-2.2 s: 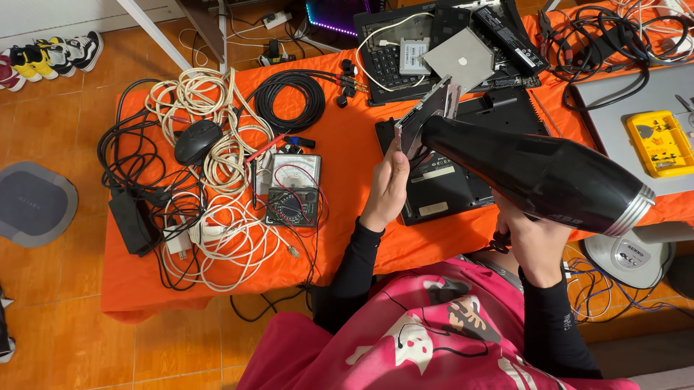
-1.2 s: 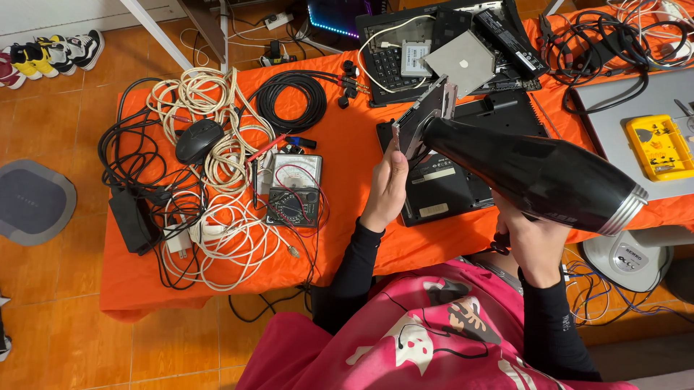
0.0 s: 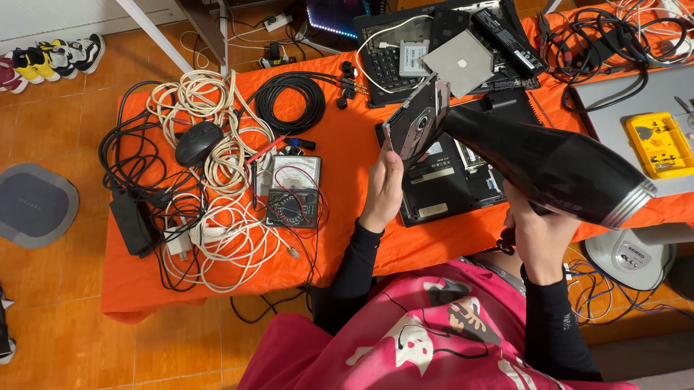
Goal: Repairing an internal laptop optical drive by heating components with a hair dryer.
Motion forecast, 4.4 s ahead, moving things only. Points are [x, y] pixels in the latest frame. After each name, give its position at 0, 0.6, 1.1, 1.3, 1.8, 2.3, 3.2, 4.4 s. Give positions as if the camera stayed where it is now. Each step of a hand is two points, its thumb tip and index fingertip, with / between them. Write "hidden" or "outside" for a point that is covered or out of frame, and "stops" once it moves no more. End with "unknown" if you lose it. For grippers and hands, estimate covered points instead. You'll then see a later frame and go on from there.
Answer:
black hair dryer: [553, 170] [547, 170] [520, 181] [503, 187] [526, 171] [558, 144] [491, 181] [399, 68]
laptop optical drive with exposed spindle: [418, 120] [412, 118] [397, 114] [392, 113] [389, 116] [408, 120] [368, 111] [263, 156]
left hand: [392, 151]/[409, 125] [387, 151]/[400, 162] [376, 150]/[387, 165] [371, 150]/[383, 164] [368, 150]/[380, 166] [384, 151]/[396, 163] [349, 154]/[367, 157] [262, 196]/[261, 165]
right hand: [509, 186]/[516, 181] [504, 187]/[510, 182] [484, 199]/[490, 191] [483, 216]/[469, 201] [489, 190]/[496, 186] [505, 166]/[511, 164] [468, 217]/[456, 202] [390, 104]/[403, 111]

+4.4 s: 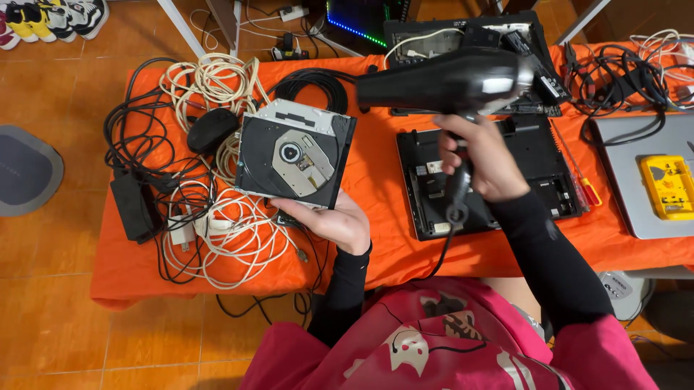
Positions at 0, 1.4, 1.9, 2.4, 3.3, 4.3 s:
black hair dryer: [455, 85] [349, 90] stops
laptop optical drive with exposed spindle: [294, 155] [395, 149] [439, 162] [442, 167] [437, 165] [445, 165]
left hand: [290, 197]/[288, 164] [361, 171]/[355, 148] [435, 181]/[428, 155] [441, 187]/[433, 159] [436, 182]/[429, 160] [434, 196]/[431, 163]
right hand: [438, 119]/[450, 127] [487, 146]/[446, 147] [476, 183]/[467, 174] [478, 187]/[471, 176] [468, 193]/[460, 183] [478, 192]/[470, 176]

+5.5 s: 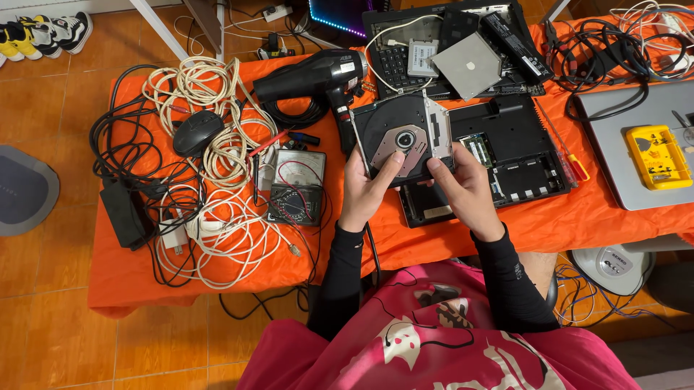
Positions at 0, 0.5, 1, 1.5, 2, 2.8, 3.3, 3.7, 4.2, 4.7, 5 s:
left hand: [398, 156]/[392, 134] [398, 154]/[392, 134] [400, 159]/[392, 133] [400, 157]/[393, 134] [401, 159]/[392, 131] [398, 172]/[394, 138] [401, 160]/[392, 130] [399, 155]/[392, 134] [401, 155]/[393, 134] [400, 164]/[393, 136] [396, 170]/[393, 138]

